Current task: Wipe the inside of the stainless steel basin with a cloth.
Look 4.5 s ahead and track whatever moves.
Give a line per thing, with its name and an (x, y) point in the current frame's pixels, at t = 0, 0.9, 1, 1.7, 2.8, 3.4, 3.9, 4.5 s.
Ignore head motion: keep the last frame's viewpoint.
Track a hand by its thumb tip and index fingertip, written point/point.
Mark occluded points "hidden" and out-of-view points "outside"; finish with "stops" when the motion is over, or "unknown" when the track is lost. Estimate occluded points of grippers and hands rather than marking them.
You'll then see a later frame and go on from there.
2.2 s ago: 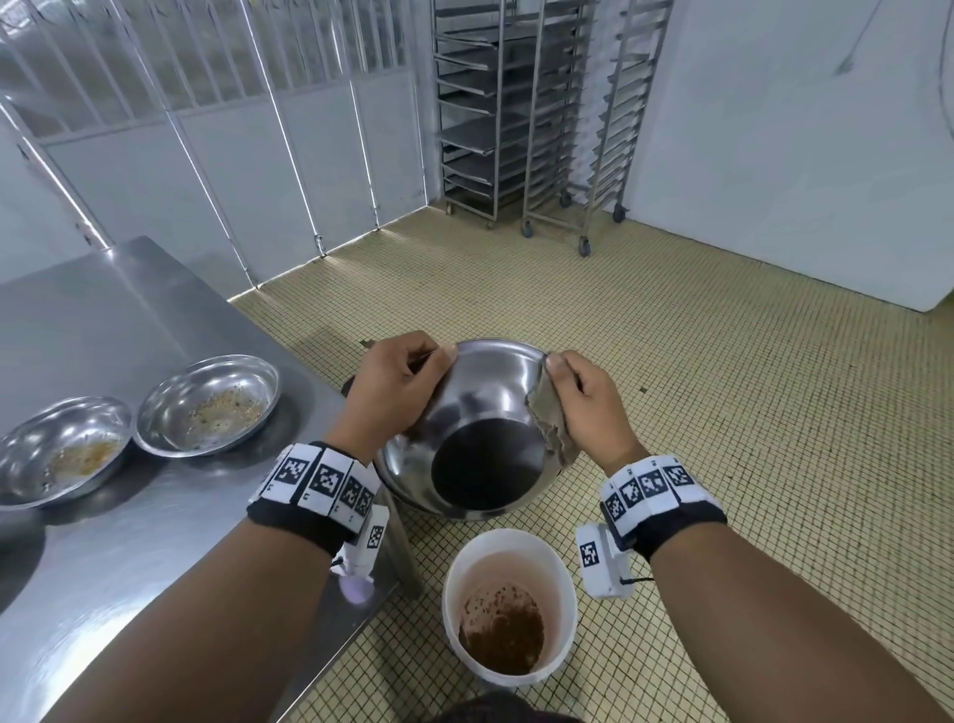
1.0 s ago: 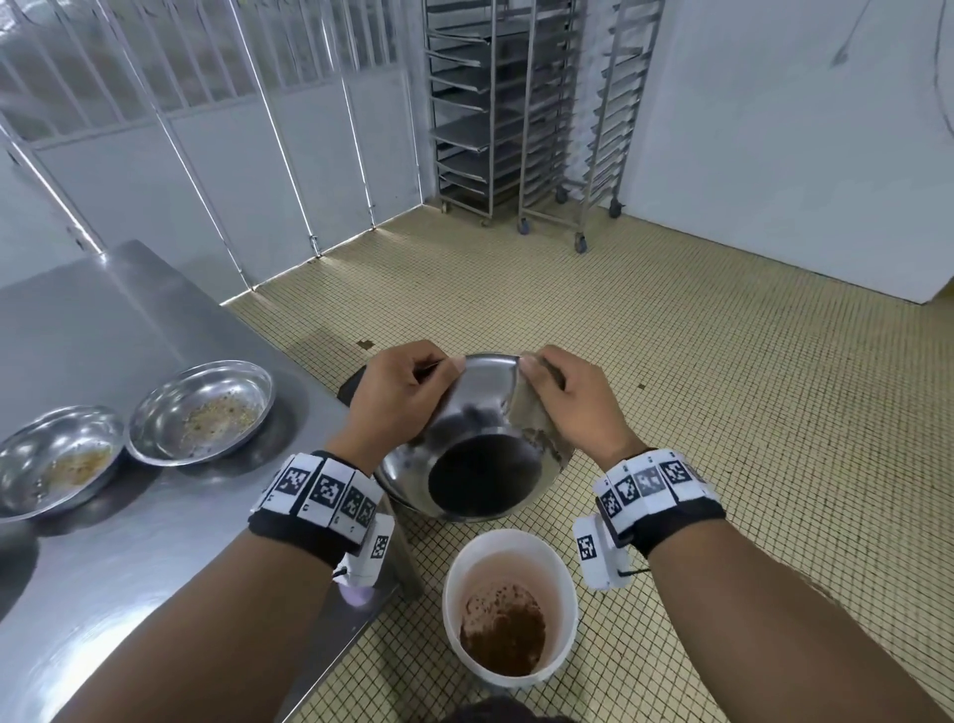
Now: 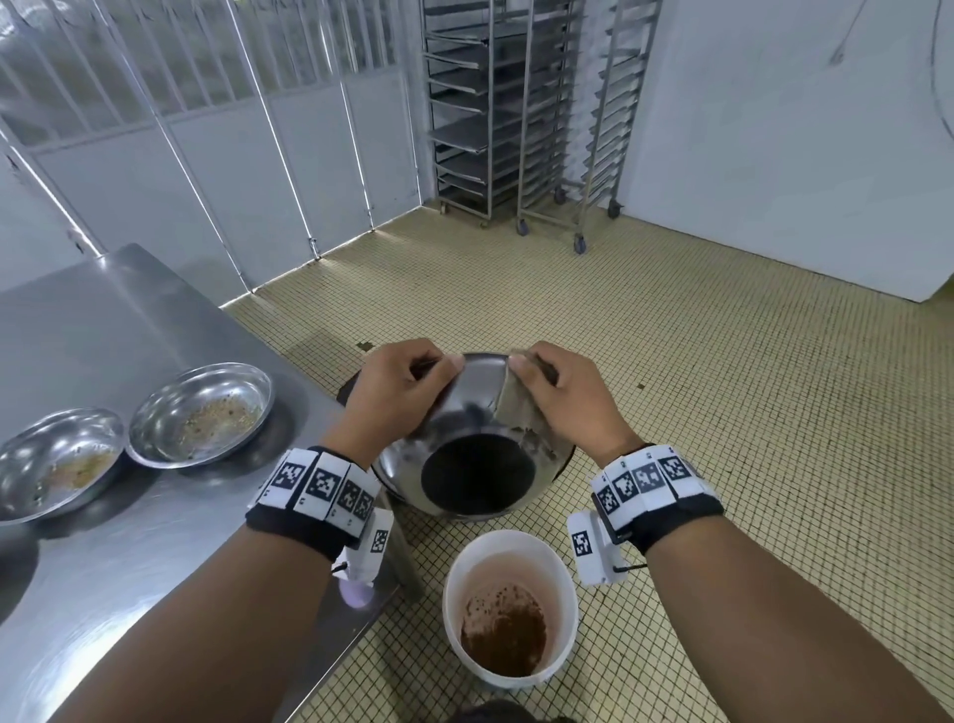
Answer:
large stainless steel basin: (474, 438) (477, 439) (476, 431) (486, 440) (481, 431) (483, 433) (484, 440) (478, 419)
grey-brown cloth: (519, 405) (530, 409) (544, 407) (530, 404) (548, 405) (538, 400) (529, 403) (554, 391)
left hand: (455, 358)/(444, 378) (446, 354)/(441, 377) (433, 349)/(429, 372) (456, 362)/(444, 379) (444, 348)/(439, 371) (448, 352)/(442, 375) (464, 359)/(447, 378) (439, 335)/(433, 363)
right hand: (515, 355)/(517, 376) (524, 353)/(522, 374) (542, 353)/(537, 381) (521, 350)/(523, 371) (548, 355)/(539, 376) (533, 342)/(529, 366) (521, 349)/(521, 369) (545, 341)/(539, 368)

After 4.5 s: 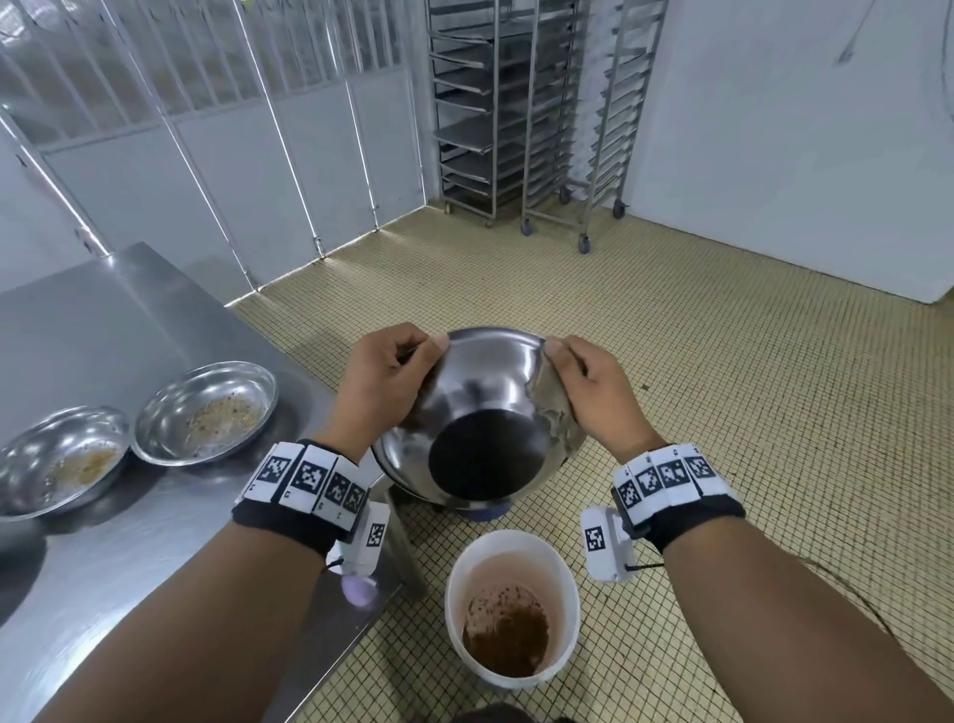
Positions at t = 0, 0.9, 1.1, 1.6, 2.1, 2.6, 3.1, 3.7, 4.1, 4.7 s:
large stainless steel basin: (480, 419) (478, 412) (476, 397) (480, 396) (486, 399) (485, 400) (482, 382) (474, 423) (483, 454) (469, 410)
grey-brown cloth: (556, 392) (539, 383) (554, 386) (553, 380) (550, 372) (551, 378) (527, 392) (516, 398) (501, 402) (485, 461)
left hand: (441, 335)/(435, 363) (434, 327)/(431, 355) (419, 323)/(416, 354) (422, 324)/(419, 355) (432, 326)/(418, 364) (424, 327)/(412, 370) (431, 316)/(427, 341) (406, 402)/(421, 369) (427, 399)/(440, 370) (400, 378)/(420, 348)
right hand: (547, 342)/(541, 368) (541, 330)/(535, 358) (558, 328)/(549, 362) (555, 321)/(547, 353) (547, 311)/(542, 342) (552, 314)/(547, 347) (528, 326)/(538, 352) (505, 346)/(506, 377) (482, 373)/(500, 368) (503, 454)/(477, 461)

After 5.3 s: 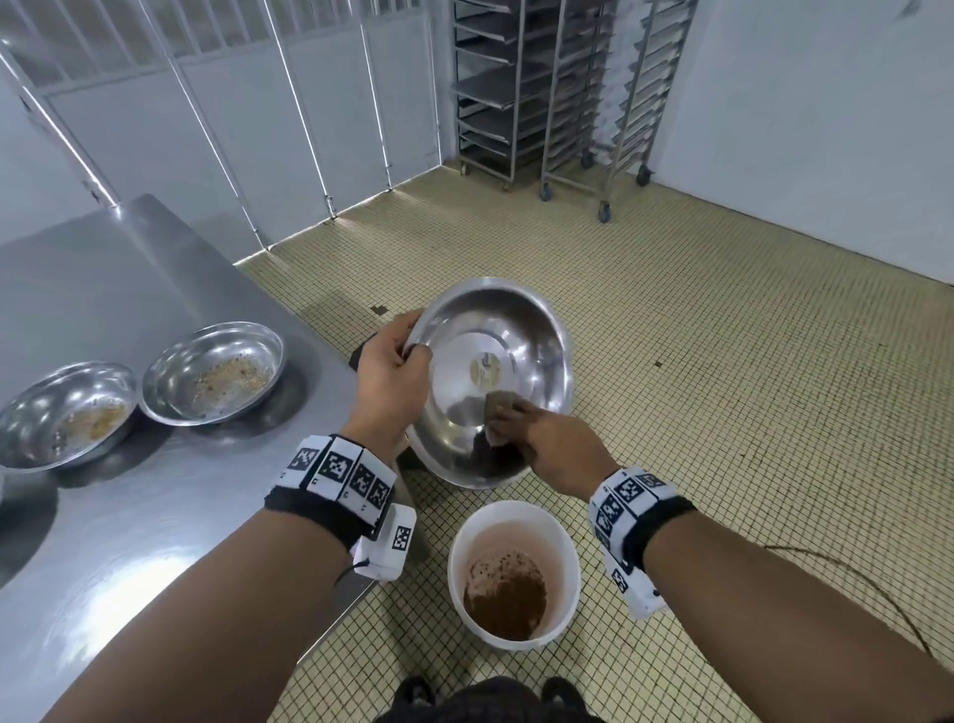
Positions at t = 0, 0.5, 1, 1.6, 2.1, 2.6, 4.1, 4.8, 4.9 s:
large stainless steel basin: (484, 383) (483, 389) (470, 368) (486, 394) (446, 380) (479, 418) (486, 438) stops
grey-brown cloth: (501, 416) (512, 352) (453, 447) (495, 372) (483, 473) (506, 328) (540, 342) (557, 360) (553, 365)
left hand: (424, 348)/(444, 318) (431, 345)/(449, 324) (401, 338)/(422, 309) (425, 358)/(448, 326) (379, 355)/(398, 322) (408, 361)/(424, 337) (431, 360)/(458, 342) (447, 354)/(467, 337) (447, 356)/(467, 337)
right hand: (513, 436)/(483, 422) (533, 350)/(520, 329) (462, 457)/(439, 431) (508, 406)/(484, 371) (481, 454)/(460, 458) (515, 333)/(498, 298) (526, 365)/(551, 298) (534, 357)/(544, 343) (534, 362)/(547, 348)

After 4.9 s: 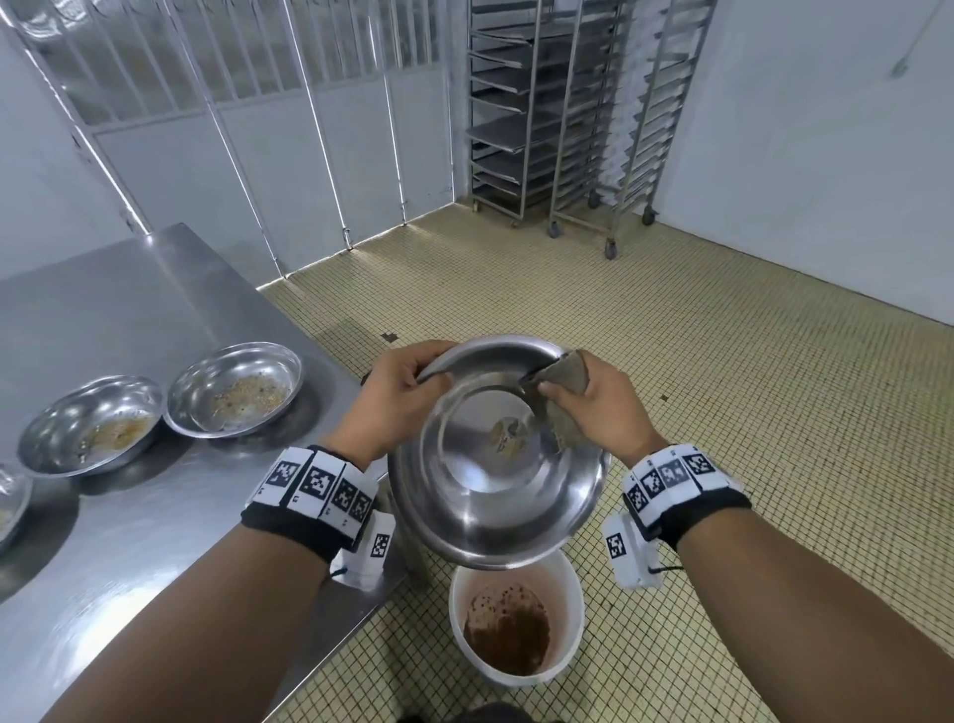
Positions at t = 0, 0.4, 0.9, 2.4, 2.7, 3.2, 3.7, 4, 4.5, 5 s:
large stainless steel basin: (498, 450) (492, 432) (494, 437) (501, 384) (520, 387) (522, 362) (508, 397) (513, 421) (517, 413) (521, 406)
grey-brown cloth: (558, 388) (566, 377) (566, 381) (577, 357) (590, 341) (608, 362) (585, 360) (576, 353) (573, 337) (586, 336)
left hand: (458, 374)/(478, 358) (443, 361)/(463, 348) (446, 363)/(455, 365) (434, 325)/(444, 316) (450, 325)/(460, 320) (452, 319)/(458, 312) (446, 332)/(455, 336) (454, 355)/(458, 358) (463, 344)/(471, 348) (463, 336)/(471, 334)
right hand: (539, 383)/(552, 371) (545, 376)/(554, 370) (543, 377)/(556, 369) (562, 346)/(583, 329) (573, 331)/(593, 318) (597, 348)/(614, 335) (576, 345)/(592, 331) (558, 349)/(577, 333) (558, 336)/(579, 319) (568, 333)/(589, 320)

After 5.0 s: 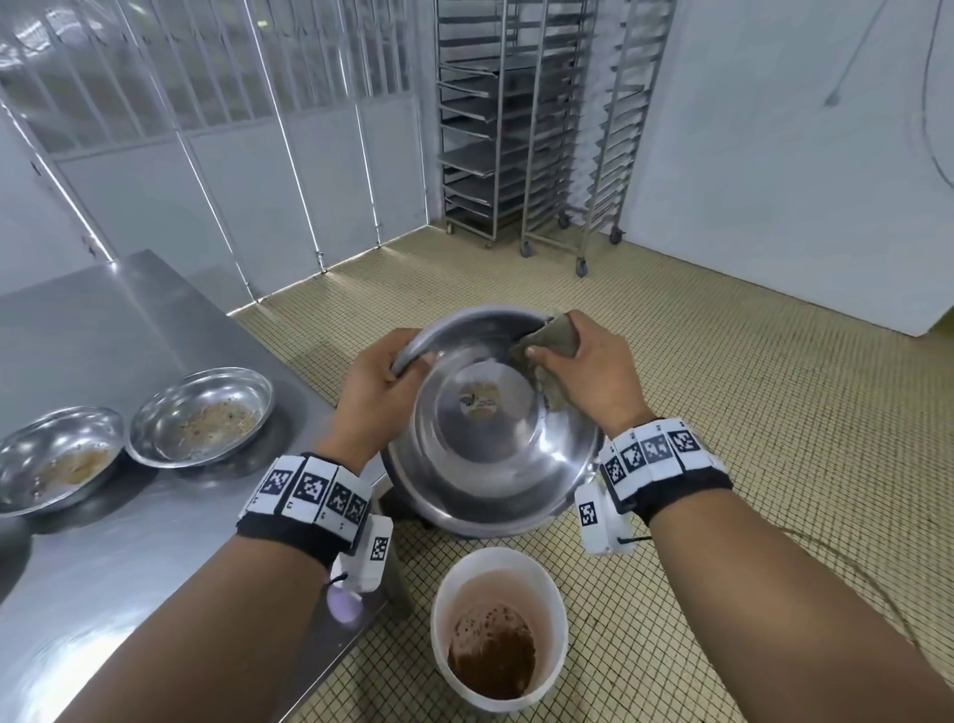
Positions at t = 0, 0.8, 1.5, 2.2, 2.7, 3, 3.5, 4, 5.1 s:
large stainless steel basin: (489, 420) (491, 414) (473, 401) (485, 403) (479, 371) (488, 373) (476, 380) (482, 394) (473, 383)
grey-brown cloth: (549, 350) (560, 364) (557, 377) (551, 352) (564, 347) (573, 354) (561, 367) (551, 346) (552, 358)
left hand: (430, 354)/(438, 351) (414, 357)/(425, 353) (397, 351)/(408, 342) (408, 347)/(419, 344) (393, 348)/(397, 339) (404, 345)/(405, 337) (399, 334)/(407, 322) (404, 336)/(415, 326) (389, 336)/(399, 331)
right hand: (531, 348)/(551, 335) (545, 351)/(562, 340) (543, 364)/(558, 351) (535, 338)/(554, 326) (551, 333)/(560, 325) (561, 339)/(570, 327) (551, 347)/(563, 339) (534, 332)/(552, 323) (533, 343)/(551, 331)

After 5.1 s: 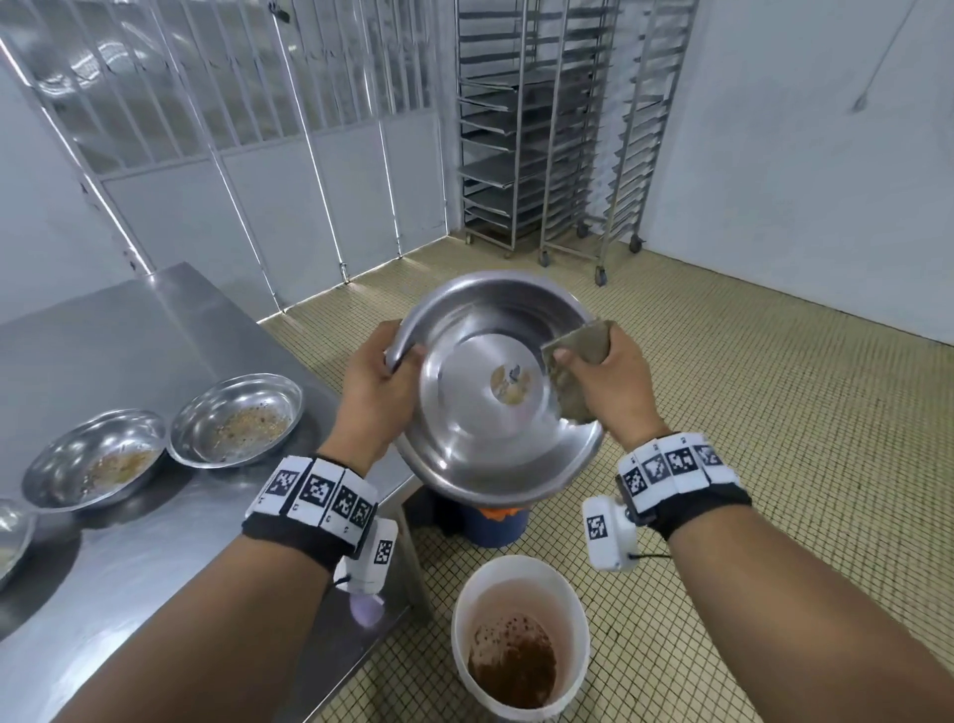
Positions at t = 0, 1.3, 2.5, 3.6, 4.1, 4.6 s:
large stainless steel basin: (498, 388) (498, 413) (501, 388) (483, 353) (482, 389) (463, 343)
grey-brown cloth: (575, 364) (568, 359) (583, 370) (566, 378) (565, 367) (544, 373)
left hand: (419, 342)/(429, 337) (429, 347)/(439, 337) (424, 346)/(428, 337) (401, 335)/(409, 332) (411, 337)/(422, 336) (379, 335)/(382, 320)
right hand: (556, 350)/(574, 338) (552, 351)/(565, 342) (565, 360)/(575, 343) (549, 366)/(575, 350) (552, 353)/(569, 339) (532, 366)/(551, 345)

